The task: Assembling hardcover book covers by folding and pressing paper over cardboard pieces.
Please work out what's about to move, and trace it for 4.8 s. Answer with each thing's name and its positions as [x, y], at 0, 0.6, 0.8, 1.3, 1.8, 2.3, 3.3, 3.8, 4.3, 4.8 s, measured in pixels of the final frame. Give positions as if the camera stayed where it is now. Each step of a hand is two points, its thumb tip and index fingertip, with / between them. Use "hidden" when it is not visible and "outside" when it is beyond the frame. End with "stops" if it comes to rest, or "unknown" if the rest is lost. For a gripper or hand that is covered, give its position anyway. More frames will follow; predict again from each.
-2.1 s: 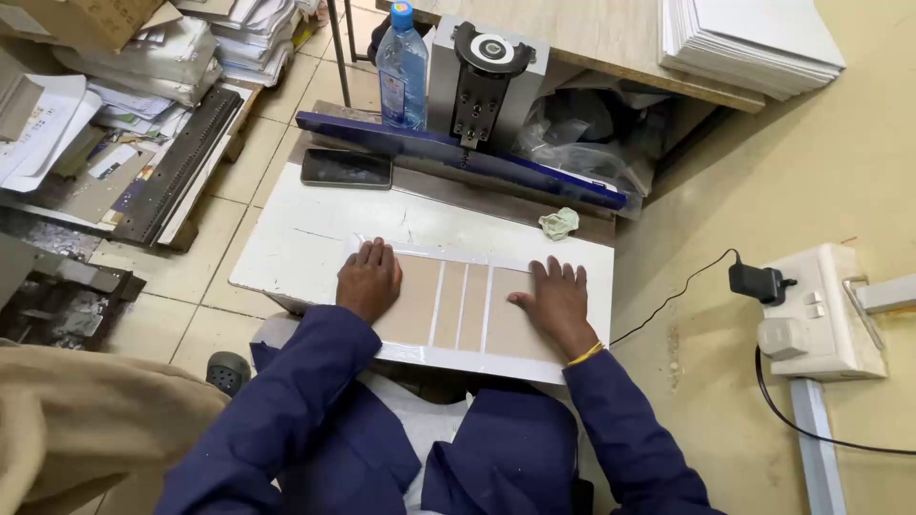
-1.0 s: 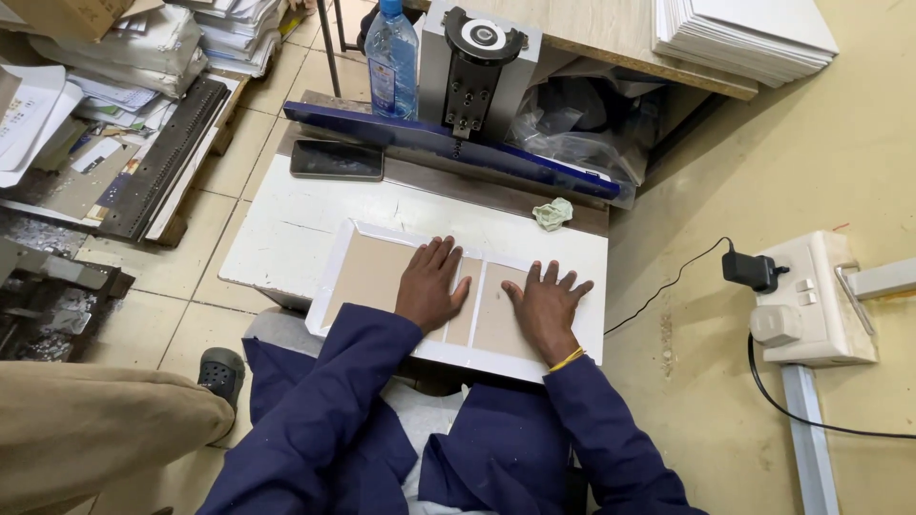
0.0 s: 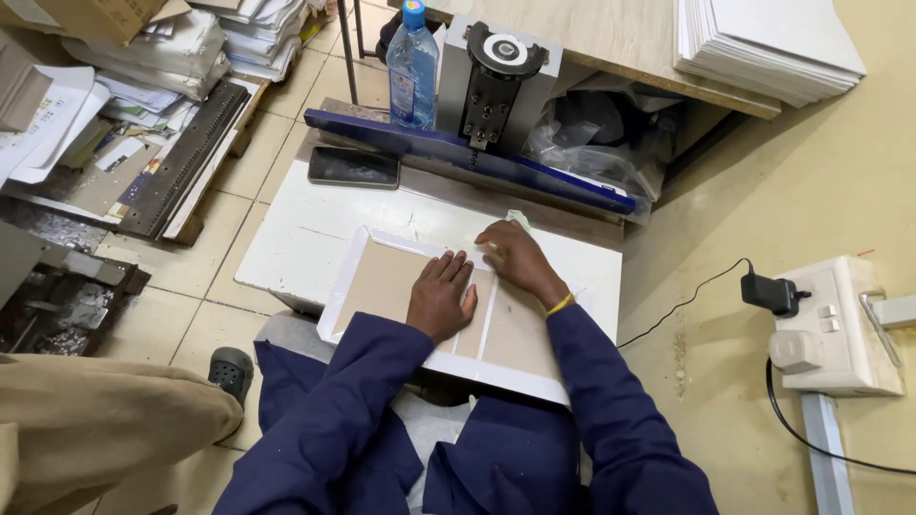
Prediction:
white-edged cardboard book cover: [461, 309] [459, 308] [459, 305] [457, 310] [455, 315] [453, 316] [447, 318] [465, 324] [455, 328] [445, 321]
crumpled pale green cloth: [512, 222] [509, 251] [571, 267] [531, 269] [513, 264] [521, 255] [422, 240] [589, 240] [590, 229] [590, 229]
left hand: [474, 285]/[473, 263] [472, 283]/[472, 262] [472, 282]/[472, 261] [469, 284]/[470, 262] [468, 287]/[470, 265] [428, 277]/[412, 249] [415, 271]/[412, 272] [479, 365]/[468, 372] [340, 342]/[344, 320] [390, 201]/[390, 192]
right hand: [485, 258]/[476, 244] [504, 280]/[504, 267] [569, 283]/[568, 277] [522, 278]/[525, 268] [508, 268]/[508, 261] [522, 272]/[518, 261] [425, 255]/[419, 251] [572, 252]/[578, 240] [504, 303]/[512, 271] [503, 338]/[512, 307]

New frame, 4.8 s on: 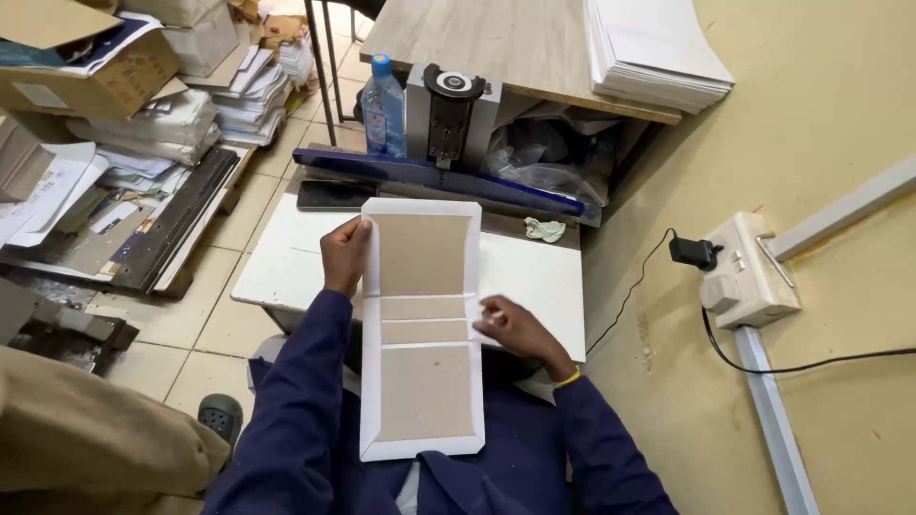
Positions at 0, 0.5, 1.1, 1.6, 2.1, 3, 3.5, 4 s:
white-edged cardboard book cover: [422, 320] [425, 338] [426, 340] [422, 342] [422, 346] [449, 339] stops
left hand: [366, 221]/[367, 214] [369, 235]/[369, 225] [376, 235]/[372, 227] [362, 233]/[367, 228] [362, 236]/[366, 232] [389, 236]/[388, 227] [393, 236]/[411, 228] [400, 234]/[406, 232]
right hand: [474, 326]/[482, 302] [496, 232]/[486, 228] [499, 239]/[500, 239] [489, 236]/[495, 239] [498, 245]/[491, 246] [518, 240]/[521, 255] [529, 242]/[531, 255] [528, 245]/[524, 255]

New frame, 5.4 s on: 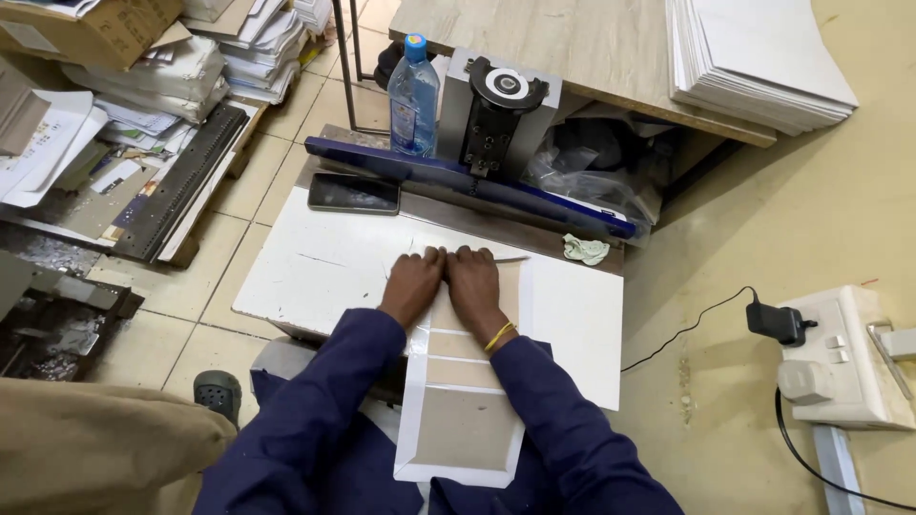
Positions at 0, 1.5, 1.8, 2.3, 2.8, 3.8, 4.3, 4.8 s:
white-edged cardboard book cover: [465, 358] [453, 369] [453, 370] [453, 377] stops
crumpled pale green cloth: [585, 250] [585, 250] [585, 250] [584, 247] [499, 266] [529, 294] [445, 245] [558, 267]
left hand: [429, 272]/[441, 254] [465, 285]/[473, 259] [470, 283]/[475, 263] [468, 282]/[470, 266] [471, 281]/[471, 269] [469, 281]/[470, 271] [465, 292]/[462, 292] [466, 285]/[464, 287]
right hand: [444, 270]/[449, 260] [469, 298]/[509, 286] [474, 301]/[511, 289] [566, 274]/[566, 257] [495, 277]/[492, 276] [534, 298]/[529, 296] [442, 243]/[441, 242] [444, 405]/[428, 406]

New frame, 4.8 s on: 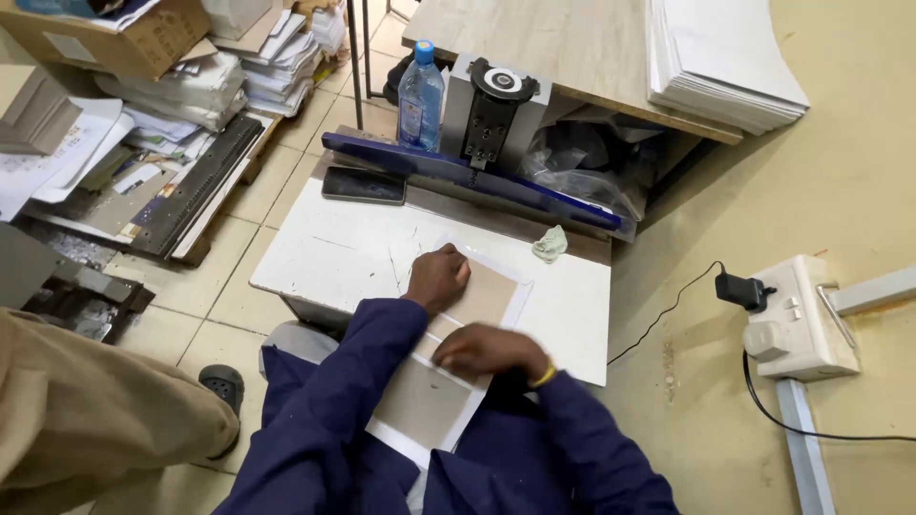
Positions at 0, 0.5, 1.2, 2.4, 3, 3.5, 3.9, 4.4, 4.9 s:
white-edged cardboard book cover: [451, 352] [442, 335] [484, 336] [457, 361] [453, 368] [451, 365] [466, 374] stops
left hand: [465, 263]/[463, 266] [466, 269]/[465, 248] [346, 210]/[368, 208] [429, 243]/[425, 236] [427, 249]/[424, 243] [419, 250]/[416, 246] [434, 264]/[431, 260] [432, 265]/[436, 256] [440, 262]/[445, 260]
right hand: [444, 361]/[429, 363] [371, 378]/[364, 377] [607, 238]/[619, 249] [539, 264]/[540, 264] [531, 272]/[534, 270] [536, 281]/[528, 278] [543, 280]/[546, 291] [545, 281]/[547, 292] [553, 284]/[554, 297]

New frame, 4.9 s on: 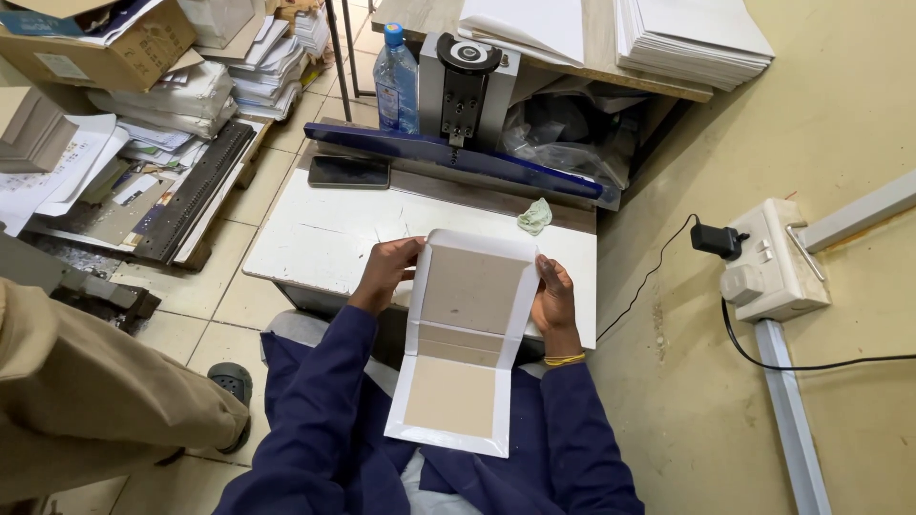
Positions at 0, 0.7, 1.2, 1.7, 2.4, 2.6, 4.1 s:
white-edged cardboard book cover: [459, 345] [456, 354] [449, 333] [449, 324] stops
left hand: [425, 240]/[431, 240] [436, 256]/[439, 251] [426, 231]/[427, 225] [429, 223]/[430, 219] [430, 222]/[431, 218] [431, 223]/[430, 219] [432, 233]/[427, 230]
right hand: [539, 256]/[541, 269] [526, 269]/[523, 271] [508, 246]/[509, 241] [494, 259]/[512, 234] [490, 268]/[516, 211] [456, 257]/[474, 221] [431, 255]/[439, 222]

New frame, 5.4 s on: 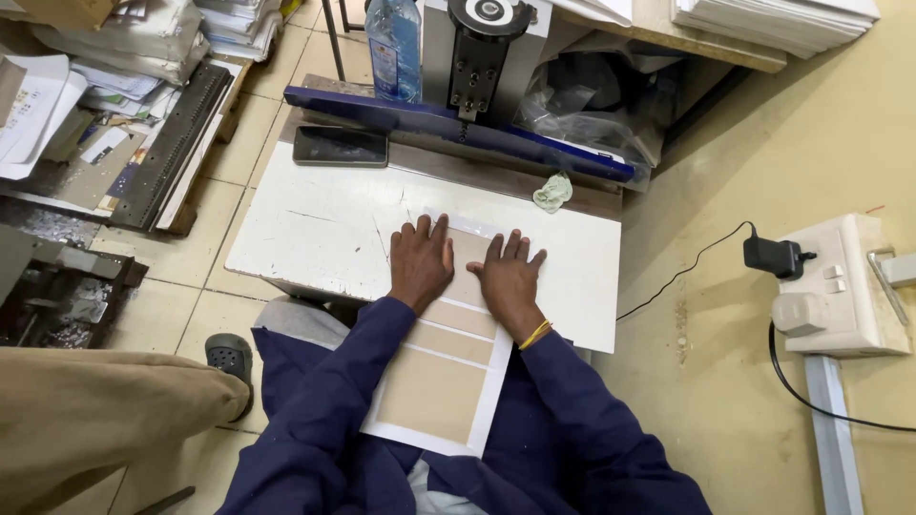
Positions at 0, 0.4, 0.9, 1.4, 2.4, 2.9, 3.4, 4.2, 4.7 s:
white-edged cardboard book cover: [451, 329] [443, 333] [447, 334] [447, 336] [445, 333] [446, 335] [444, 332] [436, 330] [445, 292]
crumpled pale green cloth: [552, 193] [552, 193] [477, 213] [478, 214] [422, 196] [460, 206] [470, 214] [541, 250] [570, 270]
left hand: [450, 240]/[445, 218] [455, 243]/[458, 221] [451, 240]/[454, 228] [451, 241]/[453, 229] [449, 239]/[445, 238] [448, 241]/[450, 238] [451, 244]/[446, 246] [358, 309]/[344, 329] [420, 297]/[416, 271]
right hand: [467, 263]/[499, 239] [497, 255]/[501, 253] [469, 234]/[472, 229] [476, 232]/[479, 231] [425, 209]/[424, 210] [461, 221]/[459, 221] [468, 234]/[471, 234] [535, 267]/[536, 266] [554, 283]/[555, 279]

